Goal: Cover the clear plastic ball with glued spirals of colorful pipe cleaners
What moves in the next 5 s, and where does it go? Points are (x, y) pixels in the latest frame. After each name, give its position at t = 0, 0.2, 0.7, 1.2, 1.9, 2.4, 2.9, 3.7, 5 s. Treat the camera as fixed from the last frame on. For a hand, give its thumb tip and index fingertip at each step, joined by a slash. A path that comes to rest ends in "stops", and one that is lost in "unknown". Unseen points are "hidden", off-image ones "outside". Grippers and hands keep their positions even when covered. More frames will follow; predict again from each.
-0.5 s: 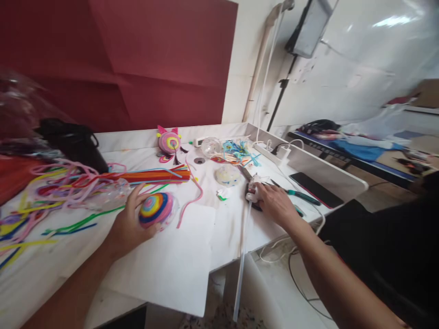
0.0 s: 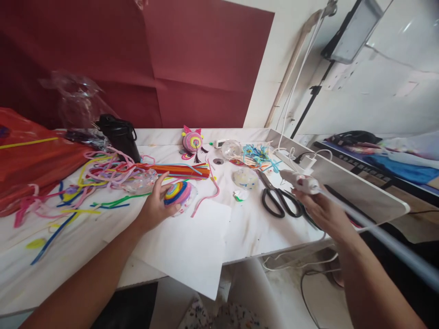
plastic ball with rainbow pipe cleaner spiral: (180, 195) (180, 196) (182, 198) (184, 199) (183, 200) (183, 200) (183, 201) (183, 202) (184, 206)
white hot glue gun: (304, 186) (310, 196) (234, 222) (222, 225) (221, 223) (225, 221) (225, 222) (227, 222) (239, 214)
left hand: (182, 203)/(167, 173) (183, 203)/(170, 175) (184, 206)/(173, 174) (184, 208)/(173, 175) (184, 208)/(170, 174) (184, 207)/(169, 175) (183, 207)/(168, 176) (182, 208)/(169, 177) (183, 214)/(173, 175)
right hand: (297, 190)/(292, 188) (302, 199)/(293, 191) (236, 234)/(227, 210) (227, 245)/(221, 209) (227, 242)/(227, 202) (229, 241)/(232, 201) (231, 242)/(231, 203) (230, 242)/(230, 202) (239, 232)/(235, 199)

